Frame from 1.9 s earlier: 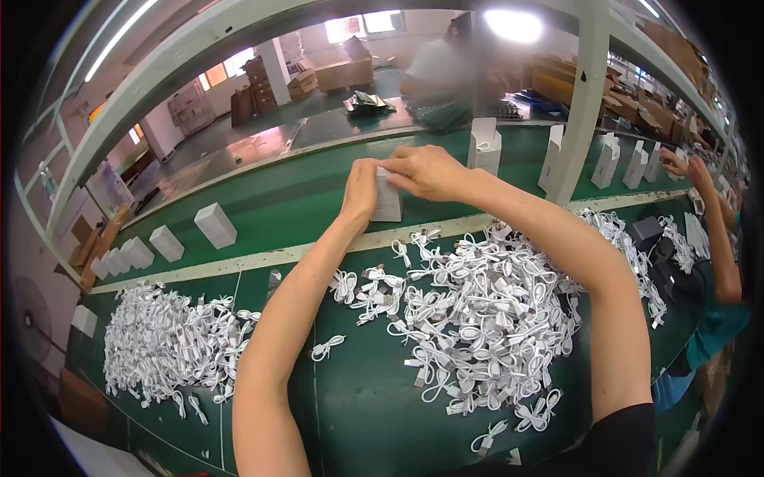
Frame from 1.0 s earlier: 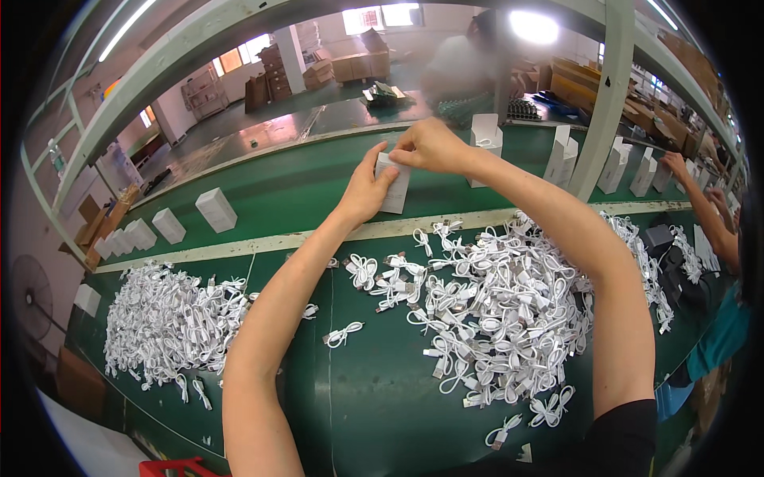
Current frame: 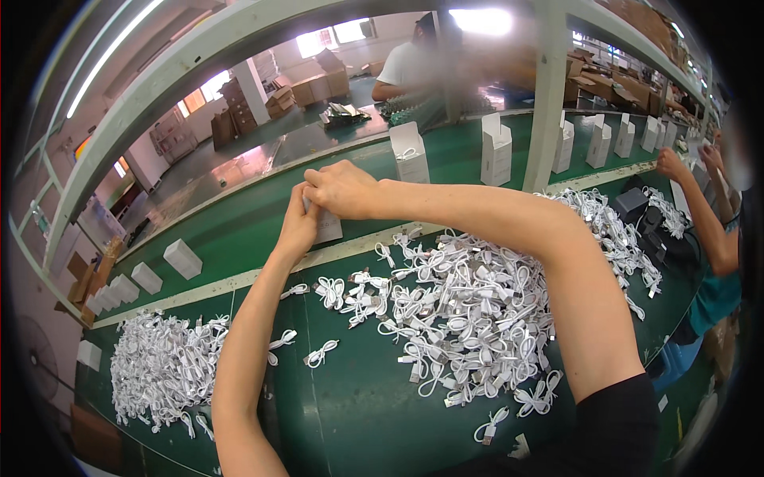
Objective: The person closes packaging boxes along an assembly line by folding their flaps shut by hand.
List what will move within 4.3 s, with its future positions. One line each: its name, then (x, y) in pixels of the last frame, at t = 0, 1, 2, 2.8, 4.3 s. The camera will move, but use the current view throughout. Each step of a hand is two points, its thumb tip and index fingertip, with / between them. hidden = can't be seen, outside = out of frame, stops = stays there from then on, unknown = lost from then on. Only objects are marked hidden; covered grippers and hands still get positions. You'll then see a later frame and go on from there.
small white carton: (325, 219) (216, 251) (161, 280) stops
small white carton: (411, 161) (380, 175) (369, 185) (356, 200) (326, 208)
left hand: (320, 196)/(316, 184) (229, 238)/(238, 213) (344, 165)/(356, 160) (339, 192)/(339, 174) (296, 182)/(288, 164)
right hand: (319, 199)/(316, 193) (379, 117)/(371, 102) (366, 167)/(366, 160) (352, 189)/(347, 181) (337, 172)/(311, 156)

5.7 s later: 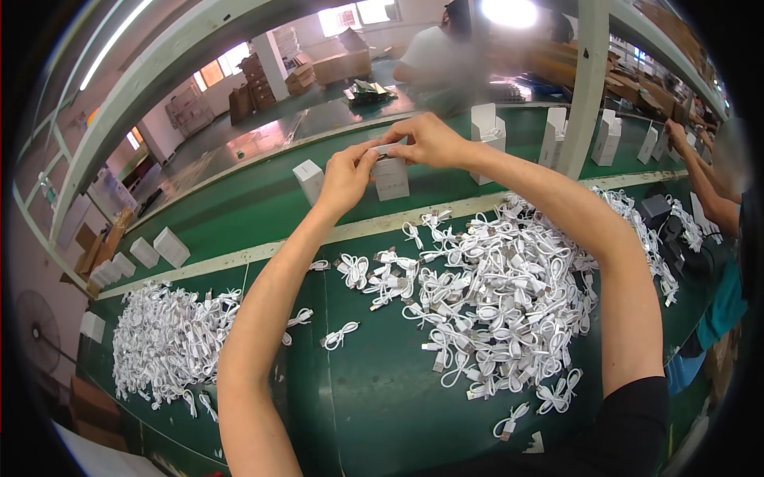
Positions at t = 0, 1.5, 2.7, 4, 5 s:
small white carton: (390, 173) (221, 219) stops
small white carton: (487, 143) (442, 159) (406, 180) (269, 207) (269, 207)
small white carton: (553, 140) (553, 140) (553, 140) (468, 156) (460, 169)
left hand: (378, 155)/(380, 145) (433, 137)/(426, 133) (399, 161)/(399, 147) (452, 131)/(453, 135) (438, 147)/(438, 140)
right hand: (390, 155)/(386, 144) (448, 132)/(450, 144) (412, 159)/(405, 146) (473, 129)/(467, 139) (449, 155)/(442, 139)

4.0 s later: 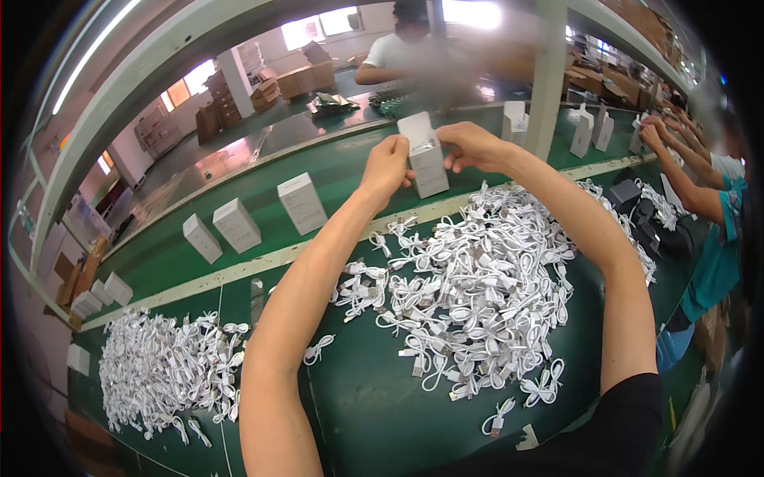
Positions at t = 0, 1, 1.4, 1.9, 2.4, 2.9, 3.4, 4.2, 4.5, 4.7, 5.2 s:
small white carton: (426, 162) (418, 177) (404, 182) (293, 208) (225, 233) stops
small white carton: (514, 125) (514, 125) (514, 125) (514, 125) (443, 150) (414, 166) (407, 168) (375, 179) (367, 182) stops
left hand: (412, 139)/(414, 142) (399, 156)/(399, 148) (388, 174)/(389, 153) (280, 205)/(271, 188) (408, 156)/(393, 133) (396, 144)/(398, 151) (389, 166)/(395, 167) (361, 152)/(370, 147) (359, 156)/(362, 150) (354, 158)/(358, 155) (346, 181)/(345, 152)
right hand: (433, 135)/(428, 145) (411, 163)/(402, 147) (418, 183)/(394, 159) (491, 117)/(475, 76) (434, 142)/(415, 110) (414, 133)/(405, 115) (408, 160)/(401, 159) (387, 160)/(382, 151) (372, 159)/(364, 149) (368, 163)/(360, 153) (378, 183)/(347, 156)

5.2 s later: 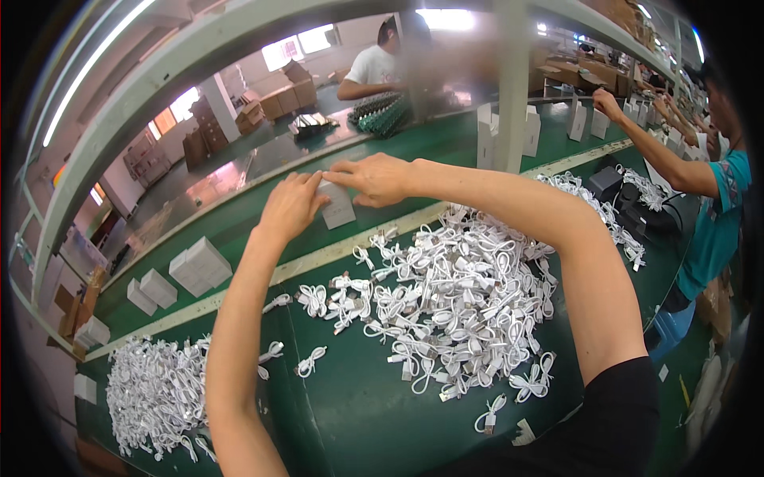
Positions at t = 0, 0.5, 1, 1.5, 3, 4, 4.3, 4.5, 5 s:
small white carton: (337, 203) (201, 263) stops
small white carton: (487, 137) (476, 153) (373, 184) (361, 189) (326, 216) (296, 225) (253, 241) stops
small white carton: (530, 131) (530, 131) (530, 131) (530, 131) (530, 131) (530, 131) (462, 152) (458, 156) (379, 175)
left hand: (326, 201)/(323, 173) (276, 204)/(266, 179) (371, 187)/(356, 171) (357, 205)/(349, 179) (338, 196)/(337, 180) (280, 220)/(277, 200) (274, 213)/(263, 185) (343, 200)/(337, 167) (367, 201)/(358, 180)
right hand: (356, 200)/(325, 177) (457, 122)/(452, 115) (362, 159)/(352, 154) (383, 177)/(372, 164) (341, 193)/(332, 178) (367, 166)/(352, 144) (451, 113)/(448, 107) (445, 122)/(443, 120) (382, 128)/(370, 116)

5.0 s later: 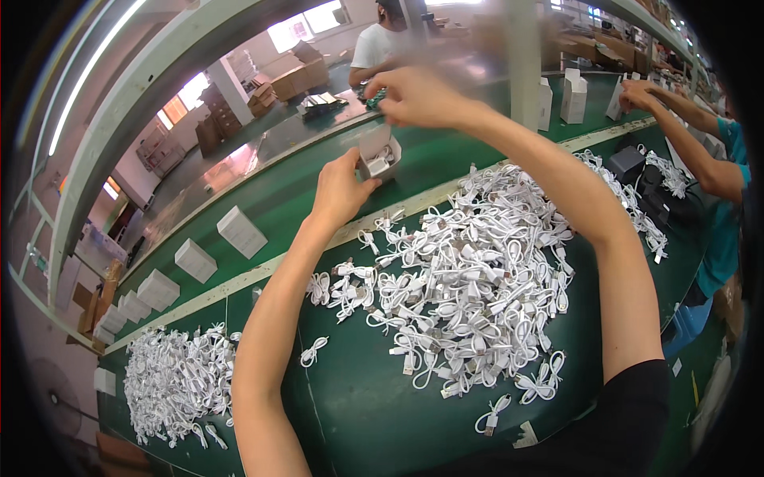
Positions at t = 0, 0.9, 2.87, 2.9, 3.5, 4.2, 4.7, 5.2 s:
small white carton: (380, 155) (344, 186) (232, 236) (226, 241) (165, 278) stops
small white carton: (543, 105) hidden (499, 120) (492, 122) (365, 161) (342, 184) (333, 189) (326, 201)
left hand: (374, 181)/(364, 159) (338, 167)/(339, 162) (217, 235)/(212, 216) (206, 239)/(202, 222) (384, 189)/(357, 155) (329, 165)/(347, 172) (339, 178)/(340, 169) (329, 196)/(335, 183)
right hand: (385, 104)/(371, 92) (343, 167)/(342, 154) (498, 92)/(483, 79) (495, 95)/(481, 82) (374, 146)/(351, 129) (359, 163)/(357, 168) (343, 176)/(341, 174) (399, 219)/(387, 206)

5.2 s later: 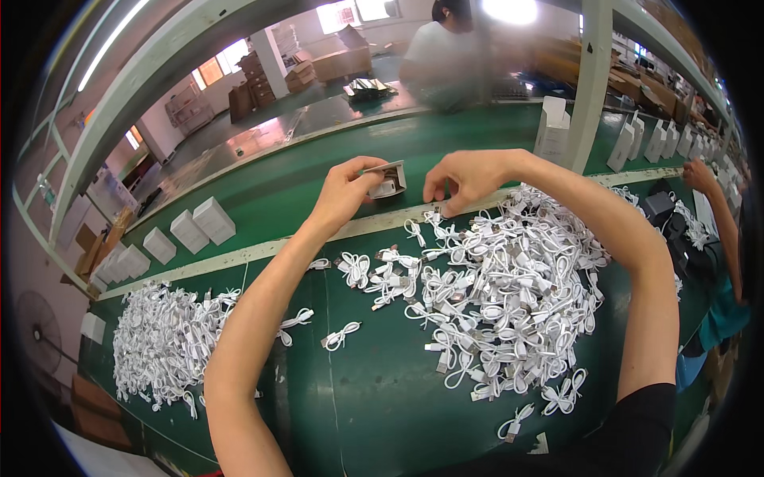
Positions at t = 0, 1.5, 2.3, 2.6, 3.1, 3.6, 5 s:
small white carton: (386, 181) (368, 182) (357, 179) (349, 178) (335, 190) (332, 188) (296, 186)
left hand: (380, 178)/(387, 166) (344, 156)/(360, 162) (336, 154)/(345, 163) (321, 162)/(342, 170) (323, 198)/(332, 185) (331, 199)/(323, 175) (279, 188)/(276, 174)
right hand: (448, 214)/(436, 200) (367, 157)/(362, 154) (364, 141)/(362, 147) (344, 165)/(349, 167) (351, 190)/(344, 179) (341, 199)/(337, 183) (400, 176)/(383, 157)

